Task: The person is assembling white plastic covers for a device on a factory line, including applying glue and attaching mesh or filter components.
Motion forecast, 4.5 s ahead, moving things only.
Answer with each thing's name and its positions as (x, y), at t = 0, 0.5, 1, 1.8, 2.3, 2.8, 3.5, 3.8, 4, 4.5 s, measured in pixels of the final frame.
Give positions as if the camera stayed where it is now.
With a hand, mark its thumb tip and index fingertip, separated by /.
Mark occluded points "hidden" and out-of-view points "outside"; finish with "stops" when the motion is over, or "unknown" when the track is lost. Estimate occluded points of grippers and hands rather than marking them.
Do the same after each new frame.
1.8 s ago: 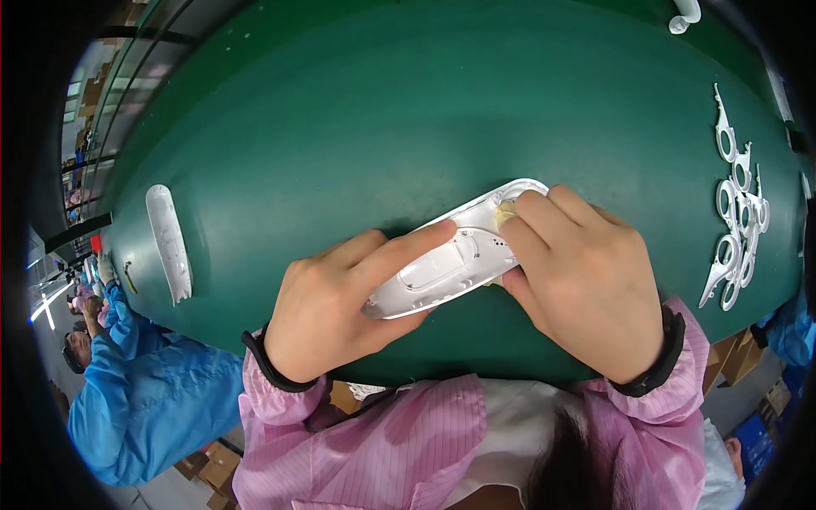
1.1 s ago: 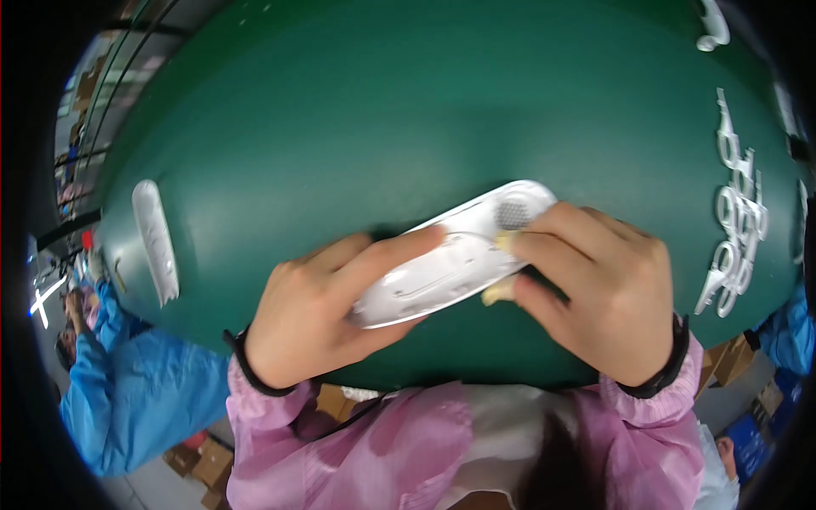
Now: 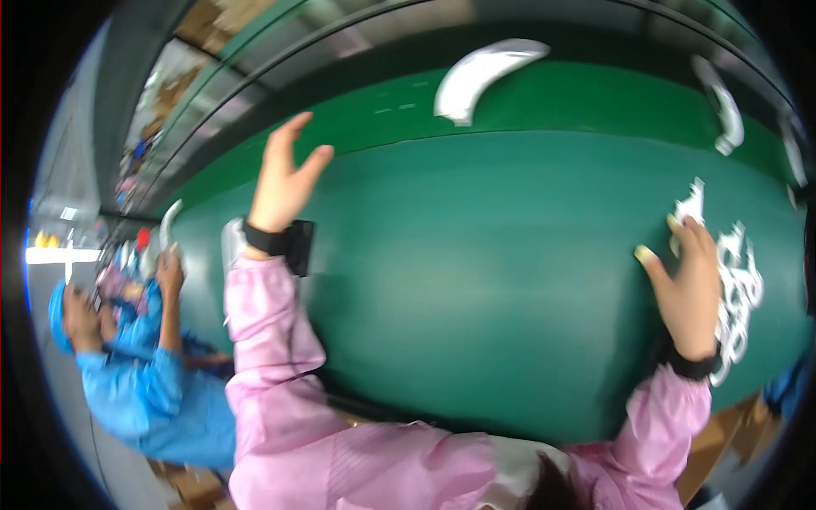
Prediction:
white curved plastic cover: (233, 242) (243, 251) (360, 265) (443, 293) (439, 286) (428, 287) (426, 288) (445, 287) (453, 293) (444, 308)
white plastic ring insert: (690, 212) (656, 242) (645, 236) (503, 276) (501, 257) (486, 271) (485, 269) (495, 266) (500, 269) (501, 273)
cream finger tape: hidden hidden hidden (546, 273) (552, 260) (534, 274) (503, 281) (501, 280) (501, 279) hidden
left hand: (325, 151)/(306, 115) (249, 263)/(229, 258) (399, 254)/(404, 225) (435, 327)/(427, 278) (432, 320)/(420, 271) (431, 322)/(418, 270) (430, 310)/(454, 255) (417, 313)/(462, 273) (414, 310)/(465, 269) (411, 306)/(464, 266)
right hand: (654, 254)/(676, 226) (655, 254)/(682, 261) (665, 251)/(668, 218) (550, 288)/(550, 277) (543, 271)/(551, 266) (542, 290)/(541, 275) (482, 337)/(508, 296) (522, 313)/(512, 291) (515, 313)/(514, 300) (526, 306)/(528, 305)

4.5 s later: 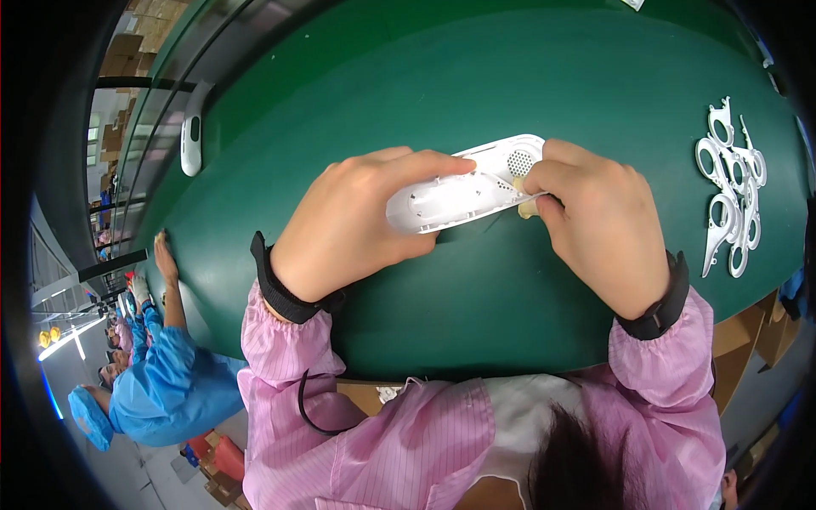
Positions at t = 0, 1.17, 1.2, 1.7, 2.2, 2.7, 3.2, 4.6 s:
white curved plastic cover: (462, 191) outside stops
white curved plastic cover: (191, 140) (213, 97) (212, 97) (233, 49) (533, 198) (446, 177) (478, 164) (475, 184)
white plastic ring insert: (720, 126) (710, 112) (706, 111) (709, 114) (605, 99) (574, 115) (565, 116) (536, 150)
cream finger tape: hidden hidden hidden hidden (618, 99) (609, 125) (598, 126) (551, 166)
left hand: (411, 231)/(460, 167) (218, 123)/(194, 119) (220, 127)/(198, 121) (208, 94)/(201, 80) (448, 234)/(432, 208) (378, 139)/(422, 96) (471, 274)/(471, 207) (486, 248)/(480, 138)
right hand: (543, 197)/(544, 195) (673, 131)/(701, 134) (673, 132)/(701, 137) (683, 133)/(693, 124) (616, 129)/(620, 102) (610, 148)/(612, 125) (607, 149)/(605, 124) (569, 185)/(573, 180)

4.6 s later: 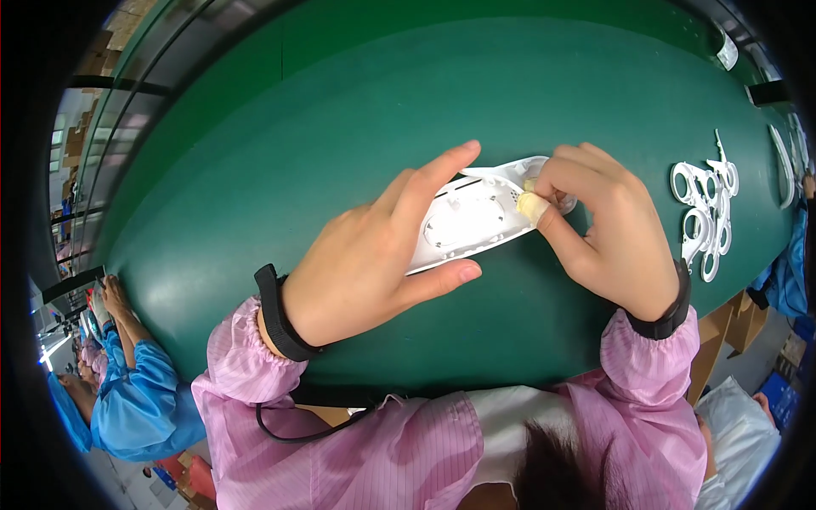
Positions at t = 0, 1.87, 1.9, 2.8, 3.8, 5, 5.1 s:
white curved plastic cover: (469, 219) (391, 17) outside outside stops
cream finger tape: (532, 186) (508, 85) (530, 74) (499, 64) (502, 85) (644, 93) (644, 94)
left hand: (463, 274)/(458, 155) (333, 108)/(346, 41) (304, 62)/(314, 8) (510, 101)/(511, 113) (518, 103)/(506, 108) (593, 145)/(583, 138) (595, 152)/(585, 144)
right hand: (550, 205)/(554, 201) (526, 180)/(549, 104) (525, 162)/(553, 67) (511, 183)/(516, 59) (522, 196)/(560, 59) (673, 259)/(608, 73) (684, 262)/(607, 76)

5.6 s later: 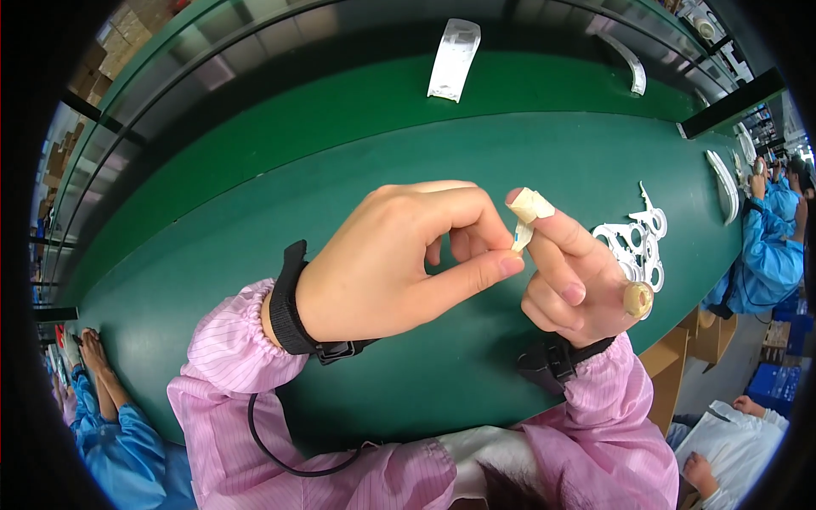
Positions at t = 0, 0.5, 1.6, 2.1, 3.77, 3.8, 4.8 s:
cream finger tape: (530, 207) hidden hidden hidden (555, 213) (555, 213) (548, 257)
left hand: (501, 266)/(489, 260) (521, 256)/(512, 234) (540, 273)/(523, 255) (531, 247)/(490, 223) (484, 250)/(473, 254) (484, 251)/(472, 255) (517, 248)/(524, 236)
right hand: (655, 297)/(502, 195) (523, 268)/(527, 215) (533, 248)/(537, 235) (525, 242)/(529, 204) (489, 306)/(527, 184) (490, 304)/(527, 186) (486, 284)/(493, 227)

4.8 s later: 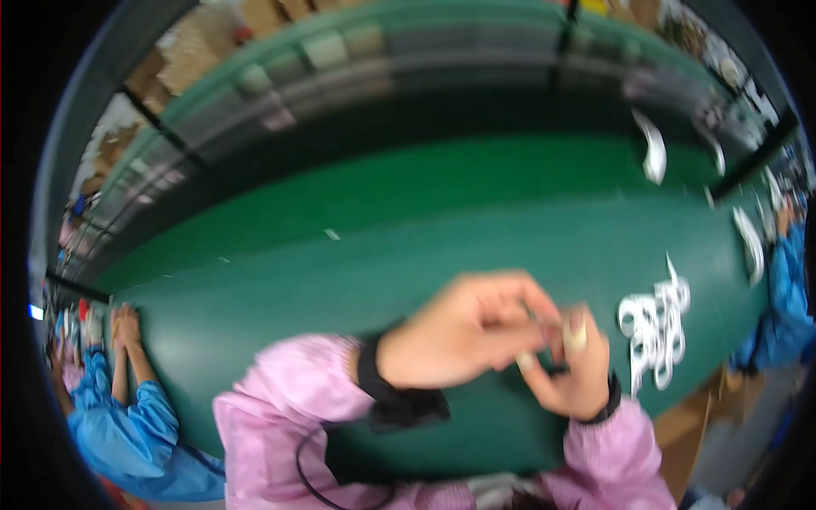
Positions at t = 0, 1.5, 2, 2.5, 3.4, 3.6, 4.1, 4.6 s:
cream finger tape: (575, 337) (578, 315) (552, 303) (581, 289) (554, 297) (551, 299) (551, 319) (592, 347)
left hand: (549, 329)/(556, 318) (561, 318)/(550, 324) (528, 317)/(513, 314) (529, 330)/(530, 324) (510, 310)/(517, 309) (505, 314)/(510, 315) (501, 310)/(504, 310) (526, 321)/(533, 313)
right hand: (521, 355)/(532, 309) (539, 337)/(561, 290) (522, 336)/(530, 284) (531, 366)/(555, 274) (525, 381)/(535, 279) (524, 382)/(533, 280) (518, 388)/(528, 301) (532, 426)/(559, 319)

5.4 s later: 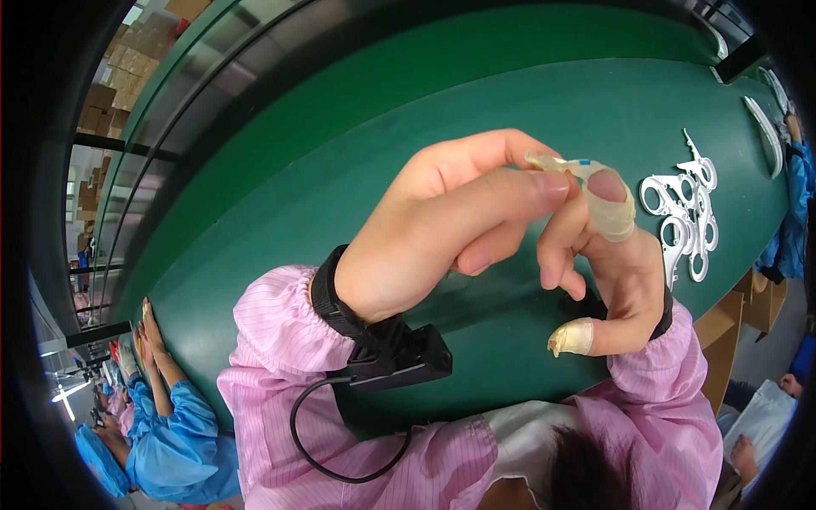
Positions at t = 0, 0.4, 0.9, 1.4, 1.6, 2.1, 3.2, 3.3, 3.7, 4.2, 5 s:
cream finger tape: (611, 214) (584, 232) (606, 221) (634, 174) (607, 150) (589, 184) (605, 286) (607, 287) (615, 283) (579, 191) (343, 76)
left hand: (534, 168)/(567, 191) (536, 162)/(553, 183) (530, 210)/(509, 208) (545, 229)/(525, 225) (544, 238)/(517, 225) (553, 296)/(524, 262) (584, 326)/(549, 310) (583, 336)/(544, 314) (528, 255)/(523, 242) (476, 256)/(489, 253) (282, 198)/(233, 215)
right hand: (549, 353)/(541, 180) (550, 361)/(522, 214) (540, 336)/(573, 170) (592, 361)/(586, 136) (623, 366)/(580, 135) (682, 378)/(550, 172) (667, 386)/(547, 296) (669, 386)/(548, 301) (678, 394)/(553, 294) (685, 272)/(549, 184) (720, 242)/(579, 238)

